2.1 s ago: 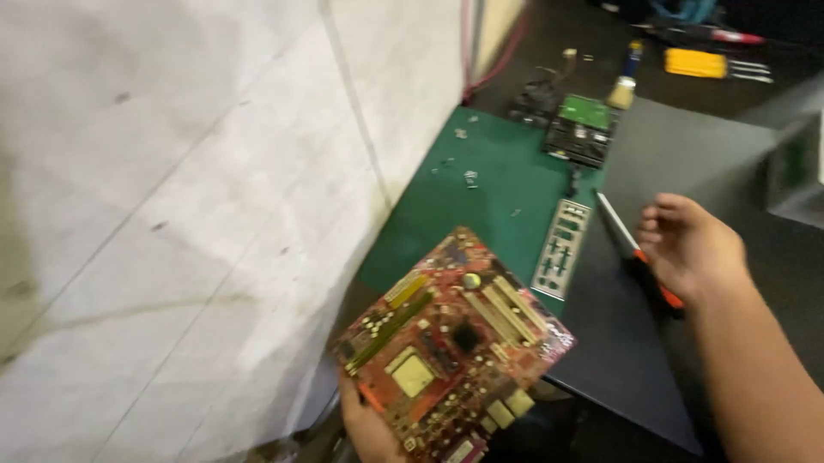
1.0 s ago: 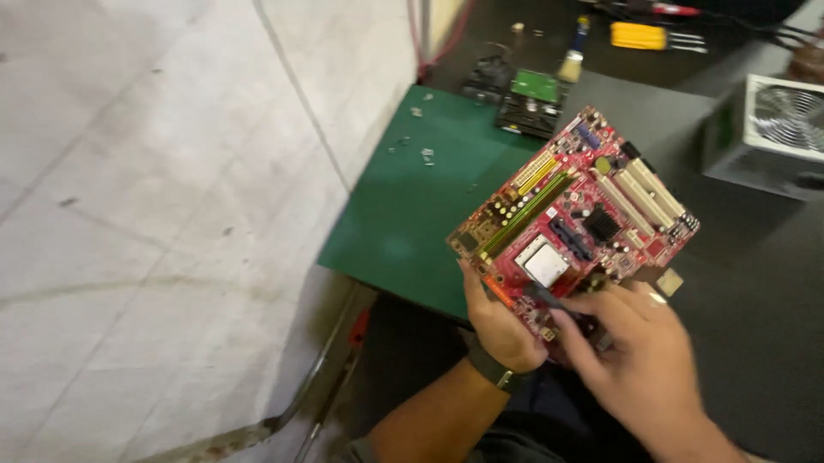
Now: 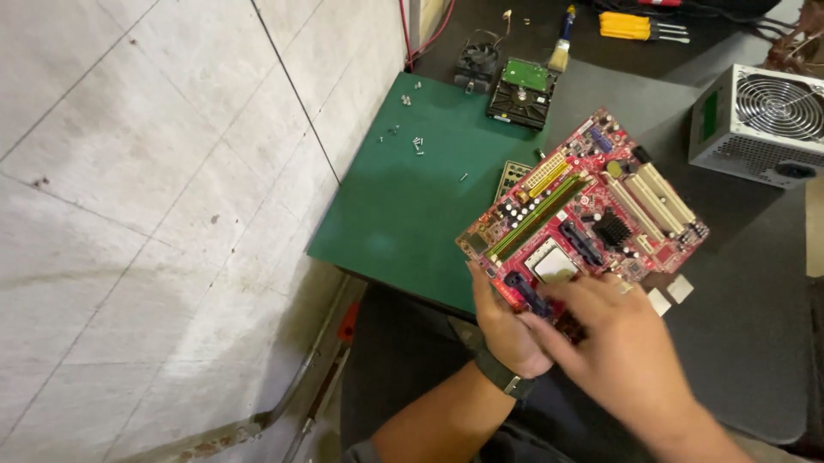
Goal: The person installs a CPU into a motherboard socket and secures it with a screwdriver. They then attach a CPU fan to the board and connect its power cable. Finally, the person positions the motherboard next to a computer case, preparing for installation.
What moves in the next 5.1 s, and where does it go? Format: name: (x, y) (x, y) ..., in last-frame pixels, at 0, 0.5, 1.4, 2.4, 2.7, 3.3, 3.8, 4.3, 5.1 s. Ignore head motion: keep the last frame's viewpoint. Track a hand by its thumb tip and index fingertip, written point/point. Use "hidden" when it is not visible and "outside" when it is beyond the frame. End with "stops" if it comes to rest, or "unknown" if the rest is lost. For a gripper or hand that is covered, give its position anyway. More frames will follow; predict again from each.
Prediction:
red motherboard: (583, 229) (588, 242) (516, 225) (509, 225) (507, 225) (497, 214) (494, 214) stops
black plastic cooler bracket: (527, 295) (515, 281) (462, 271) (463, 271) (469, 272) stops
small silver screw: hidden hidden hidden (549, 235) (491, 245) (440, 250) (436, 254) (433, 258) hidden
left hand: (472, 264)/(536, 238) (459, 254)/(465, 240) (415, 238)/(463, 203) (415, 239)/(470, 212) (416, 243)/(473, 218) (410, 240)/(460, 211) (409, 241)/(459, 211) (407, 240)/(445, 211) (410, 243)/(456, 224)
right hand: (530, 317)/(544, 296) (798, 277)/(796, 270) (657, 286)/(655, 274) (563, 241)/(555, 224) (499, 253)/(492, 254) (447, 259)/(442, 250) (444, 260)/(437, 252) (439, 261)/(434, 253) (436, 273)/(424, 261)

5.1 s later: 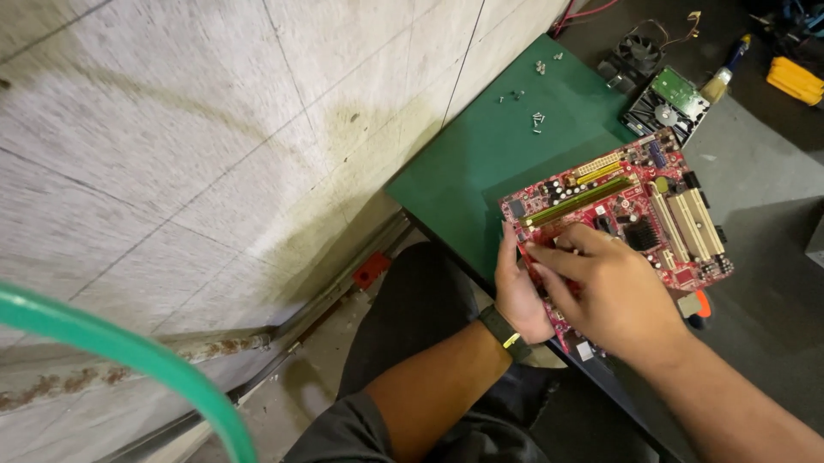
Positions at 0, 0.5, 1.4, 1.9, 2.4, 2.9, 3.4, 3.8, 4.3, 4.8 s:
red motherboard: (615, 235) (613, 235) (616, 242) (479, 277) (440, 285) (572, 276) (661, 287) (649, 269) (643, 269) (641, 269)
black plastic cooler bracket: (546, 268) (544, 265) (550, 267) (409, 314) (376, 328) (494, 299) (586, 300) (578, 292) stops
small silver screw: hidden hidden hidden (575, 177) (592, 218) (614, 271) (644, 343) (586, 316) (578, 312) (576, 306)
left hand: (509, 223)/(567, 223) (510, 222)/(561, 232) (516, 220)/(570, 206) (373, 272)/(389, 279) (334, 285)/(356, 272) (460, 247)/(505, 226) (559, 247)/(627, 247) (552, 240)/(612, 246) (551, 237)/(606, 237) (552, 238)/(601, 240)
right hand: (542, 268)/(531, 251) (549, 293)/(554, 264) (692, 263)/(685, 264) (710, 250)/(701, 241) (586, 191)/(581, 171) (706, 221)/(705, 221) (655, 357)/(649, 343) (595, 324)/(599, 320) (586, 315)/(595, 322) (579, 308)/(597, 321)

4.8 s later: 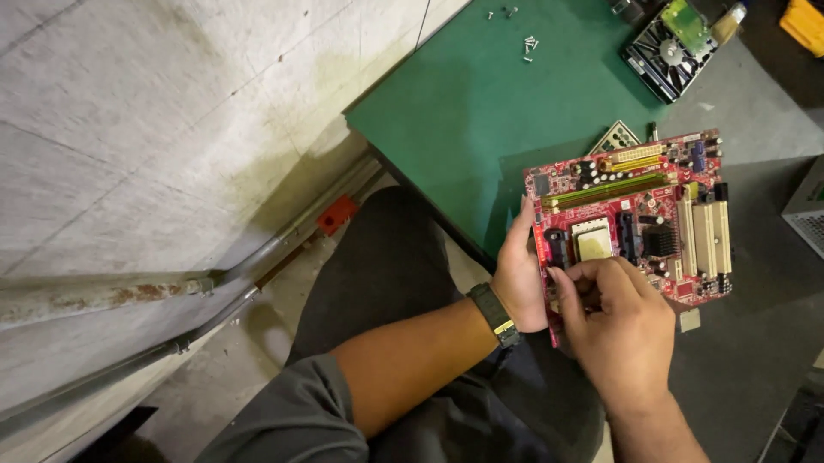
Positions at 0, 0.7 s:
left hand: (535, 193)/(588, 198) (522, 192)/(565, 182)
right hand: (558, 271)/(575, 285) (662, 312)/(647, 305)

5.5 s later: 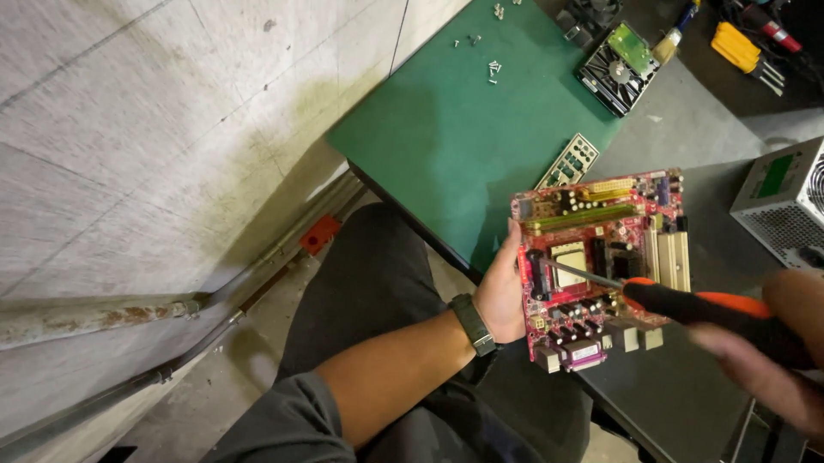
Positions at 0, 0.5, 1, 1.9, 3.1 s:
black and orange screwdriver: (663, 298) (660, 289) (652, 275) (656, 293) (648, 287)
left hand: (512, 219)/(580, 222) (510, 215)/(549, 230) (510, 217)/(575, 215) (515, 222)/(574, 218) (513, 221)/(543, 220)
right hand: (768, 329)/(765, 341) (718, 331)/(759, 337) (685, 339)/(744, 221) (703, 355)/(701, 296) (685, 343)/(692, 276)

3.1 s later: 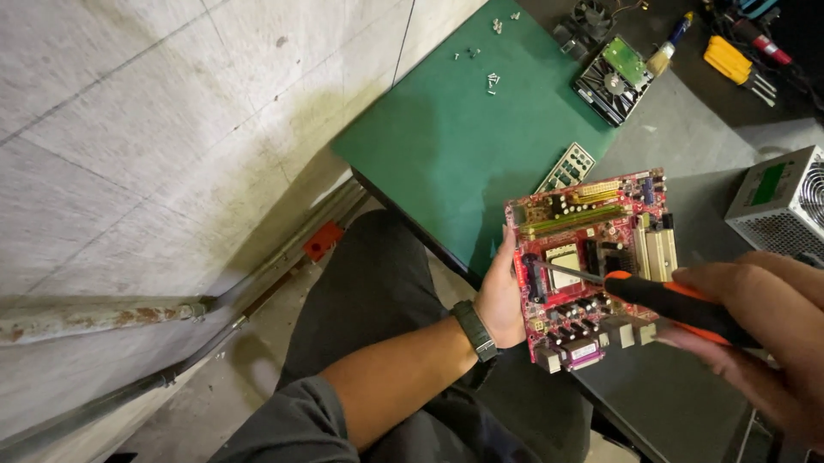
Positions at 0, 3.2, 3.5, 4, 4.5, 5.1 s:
black and orange screwdriver: (637, 288) hidden (660, 334) (646, 332) (636, 343) (648, 332)
left hand: (509, 225)/(539, 226) (513, 221)/(592, 220) (510, 225)/(576, 221) (507, 225)/(576, 224) (508, 223)/(574, 220) (506, 224)/(569, 224)

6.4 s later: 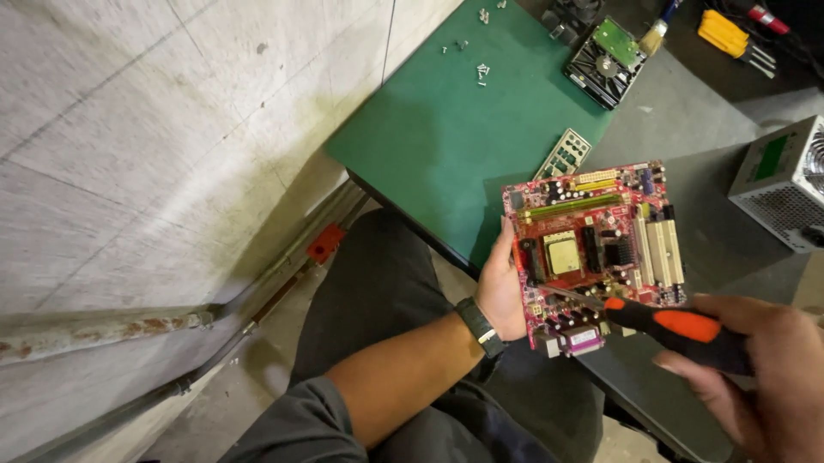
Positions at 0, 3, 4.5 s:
red motherboard: (594, 255) (432, 267) (495, 196)
black plastic cooler bracket: (534, 261) (341, 302) (410, 173)
black and orange screwdriver: (636, 315) (653, 189) (745, 162)
left hand: (510, 216)/(581, 210) (331, 297)/(297, 264) (411, 111)/(462, 137)
right hand: (659, 357)/(695, 298) (631, 235)/(658, 222) (587, 207)/(558, 200)

